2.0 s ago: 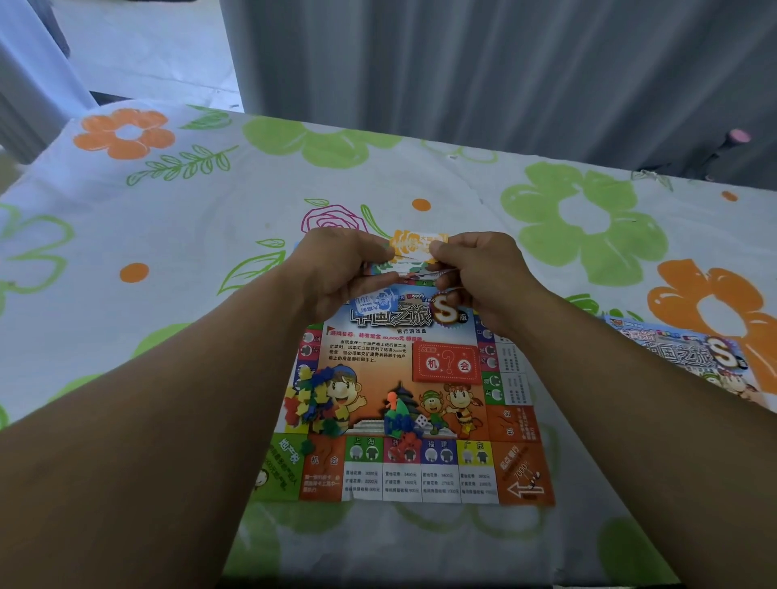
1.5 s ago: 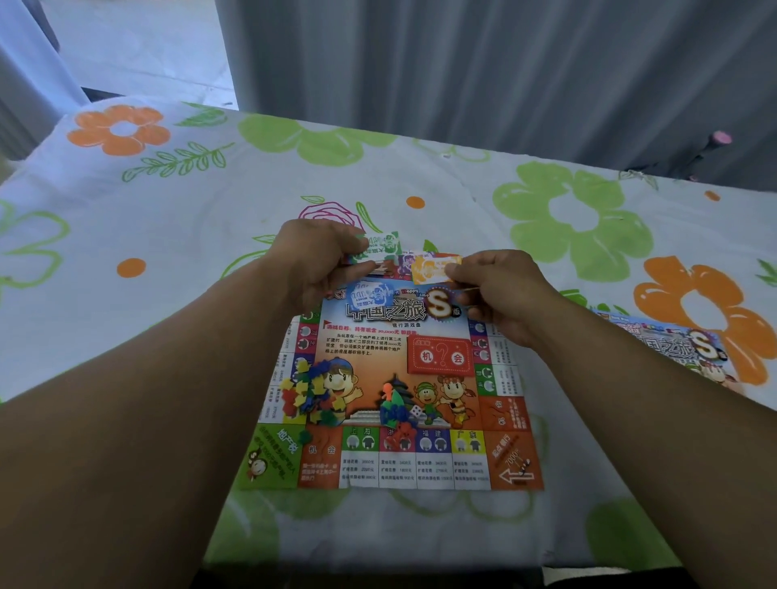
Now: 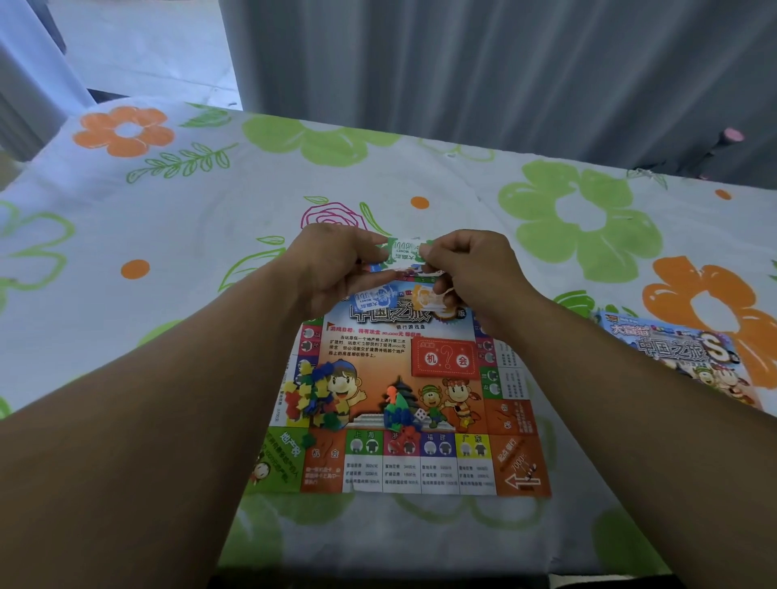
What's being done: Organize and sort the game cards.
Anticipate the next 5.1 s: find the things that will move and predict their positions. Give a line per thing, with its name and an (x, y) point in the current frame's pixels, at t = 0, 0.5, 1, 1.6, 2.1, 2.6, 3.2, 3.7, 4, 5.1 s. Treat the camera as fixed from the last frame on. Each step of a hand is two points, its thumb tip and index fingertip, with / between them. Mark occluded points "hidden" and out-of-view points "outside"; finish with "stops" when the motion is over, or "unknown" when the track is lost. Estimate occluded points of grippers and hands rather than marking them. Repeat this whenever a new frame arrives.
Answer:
green game card: (404, 251) (408, 244) (379, 240) (325, 253) (321, 257) hidden hidden hidden hidden hidden
blue game card: hidden (379, 261) (316, 227) (289, 233) (298, 238) (335, 236) (359, 242) (384, 272) (380, 288) hidden
red game card: hidden hidden hidden hidden hidden hidden hidden (321, 244) (327, 245) (329, 263)
left hand: (378, 260)/(388, 253) (377, 249)/(381, 249) (303, 224)/(307, 224) (269, 231)/(273, 230) (280, 232)/(281, 236) (299, 247)/(313, 240) (333, 249)/(332, 248) (307, 242)/(310, 242) (312, 245)/(315, 243) (259, 238)/(259, 235)
right hand: (426, 249)/(428, 260) (425, 245)/(426, 256) (393, 242)/(397, 252) (344, 248)/(356, 260) (340, 234)/(353, 249) (352, 227)/(353, 235) (372, 240)/(378, 237) (394, 274)/(402, 267) (388, 294)/(396, 284) (338, 271)/(344, 277)

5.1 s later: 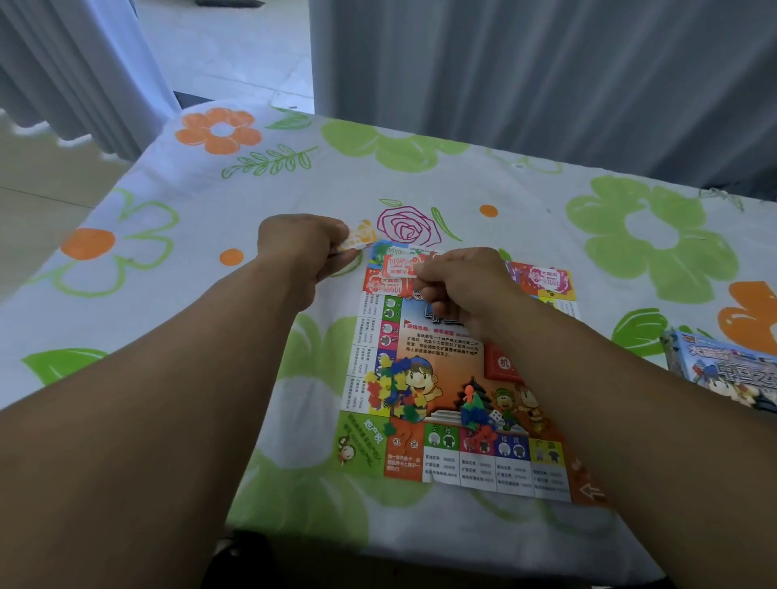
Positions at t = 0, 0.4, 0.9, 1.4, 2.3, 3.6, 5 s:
red game card: (407, 264) (391, 284) (391, 284) hidden hidden hidden hidden
orange game card: (357, 237) (377, 245) (427, 251) (504, 290) (499, 304) stops
blue game card: hidden hidden hidden (452, 257) (477, 267) (455, 301) (455, 301)
pink game cards: hidden hidden hidden hidden (442, 267) (469, 256) (493, 242)
left hand: (347, 235)/(347, 232) (366, 242)/(366, 244) (404, 252)/(406, 252) (437, 256)/(434, 256) (440, 264)/(440, 267) (443, 257)/(440, 261) (465, 254)/(469, 257)
right hand: (418, 271)/(421, 278) (411, 270)/(422, 285) (446, 239)/(448, 254) (514, 278)/(524, 291) (487, 264)/(497, 274) (490, 253)/(490, 264) (510, 240)/(507, 266)

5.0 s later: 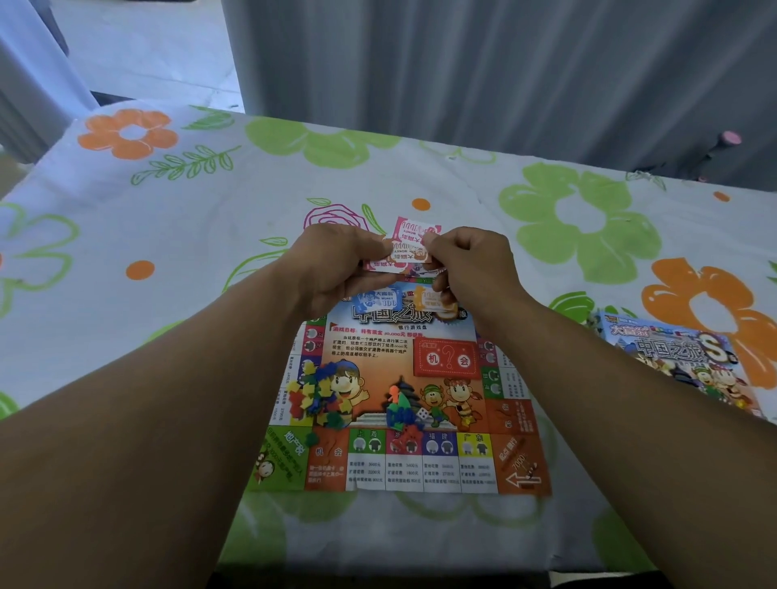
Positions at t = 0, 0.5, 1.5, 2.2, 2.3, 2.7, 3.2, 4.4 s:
pink game cards: (414, 237) (448, 224) (408, 253) (405, 248) (404, 248) (427, 245) (494, 258) (481, 267)
brown game card: (408, 253) (404, 233) (410, 231) (409, 228) (407, 226) (391, 227) (415, 240) (386, 251)
left hand: (386, 251)/(391, 254) (392, 237)/(393, 246) (393, 241)/(399, 251) (384, 246)/(391, 254) (384, 243)/(389, 251) (373, 233)/(379, 242) (393, 246)/(400, 254) (340, 243)/(350, 252)
right hand: (431, 234)/(431, 261) (455, 232)/(459, 233) (422, 255)/(423, 258) (411, 254)/(418, 257) (410, 256)/(416, 255) (430, 255)/(448, 245) (487, 267)/(501, 266) (398, 255)/(399, 266)

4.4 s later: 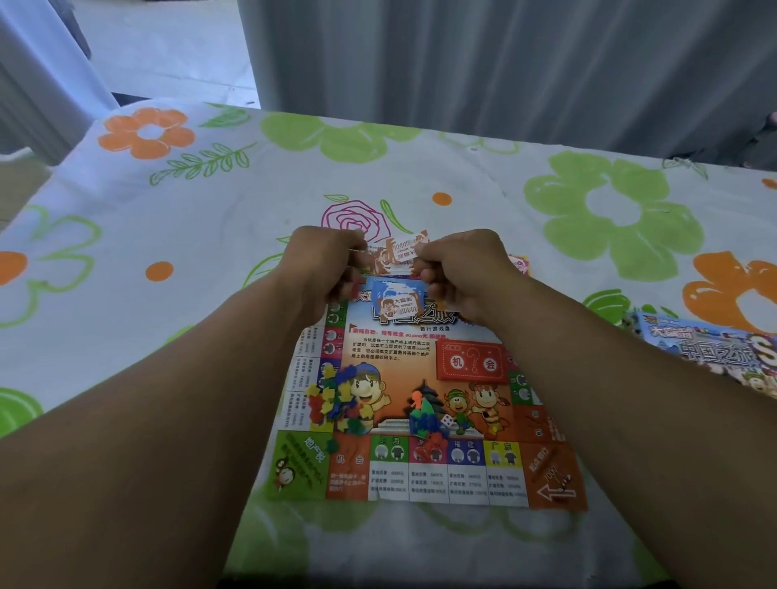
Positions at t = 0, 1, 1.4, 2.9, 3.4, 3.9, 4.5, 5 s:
brown game card: (406, 249) (391, 261) (391, 261) hidden hidden hidden hidden hidden
brown game card: (399, 305) (396, 305) (391, 305) (393, 264) (396, 258) hidden hidden hidden
left hand: (358, 242)/(368, 251) (373, 296)/(367, 307) (381, 303)/(376, 316) (374, 270)/(371, 277) (349, 251)/(354, 253) (306, 253)/(315, 247) (316, 297)/(321, 273) (312, 301)/(318, 283)
right hand: (418, 253)/(419, 264) (398, 318)/(395, 296) (394, 306)/(397, 300) (392, 283)/(402, 262) (404, 264)/(407, 249) (362, 274)/(366, 256) (335, 295)/(346, 280) (340, 301)/(345, 287)

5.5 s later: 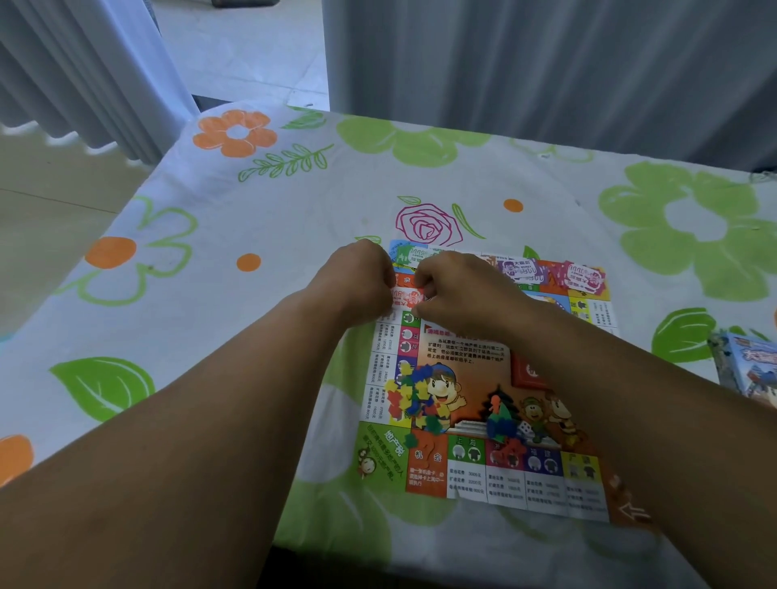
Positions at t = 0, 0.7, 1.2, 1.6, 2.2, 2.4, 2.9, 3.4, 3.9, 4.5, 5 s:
left hand: (389, 296)/(392, 285) (401, 287)/(410, 256) (467, 322)/(457, 279) (463, 318)/(453, 284) (458, 309)/(459, 277) (454, 307)/(453, 280) (453, 306)/(451, 280) (454, 306)/(451, 282) (455, 307)/(451, 275) (521, 312)/(532, 280) (519, 313)/(535, 290)
right hand: (416, 303)/(418, 289) (474, 271)/(456, 273) (482, 318)/(484, 283) (480, 317)/(480, 294) (482, 318)/(483, 295) (482, 316)/(479, 295) (480, 315)/(479, 294) (485, 317)/(481, 297) (510, 299)/(500, 281) (550, 329)/(550, 299) (547, 328)/(547, 305)

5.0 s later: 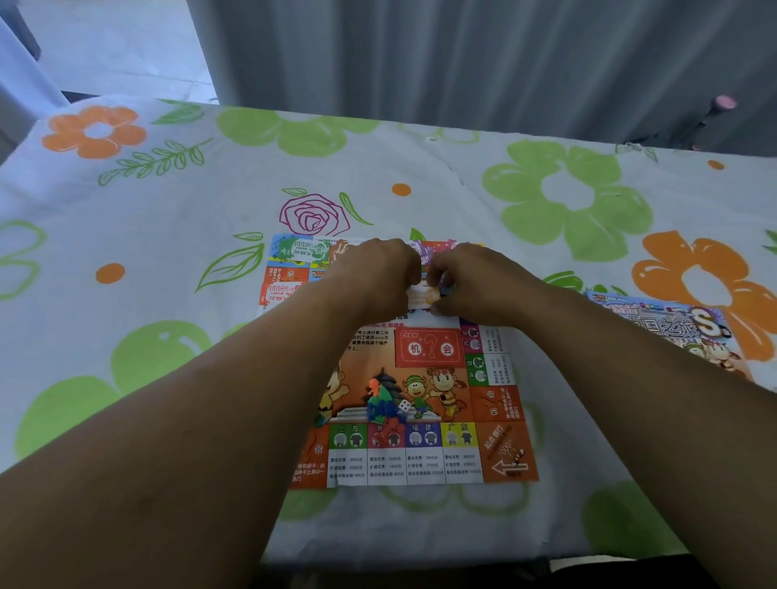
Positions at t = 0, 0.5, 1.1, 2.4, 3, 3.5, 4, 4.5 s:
left hand: (403, 295)/(418, 271) (399, 298)/(418, 268) (397, 295)/(416, 270) (278, 254)/(281, 210) (281, 255)/(287, 213) (282, 253)/(290, 220) stops
right hand: (430, 307)/(430, 285) (429, 312)/(429, 287) (428, 310)/(426, 286) (313, 254)/(317, 235) (309, 251)/(311, 229) (306, 254)/(306, 230) (305, 255)/(309, 236) (331, 242)/(320, 222)

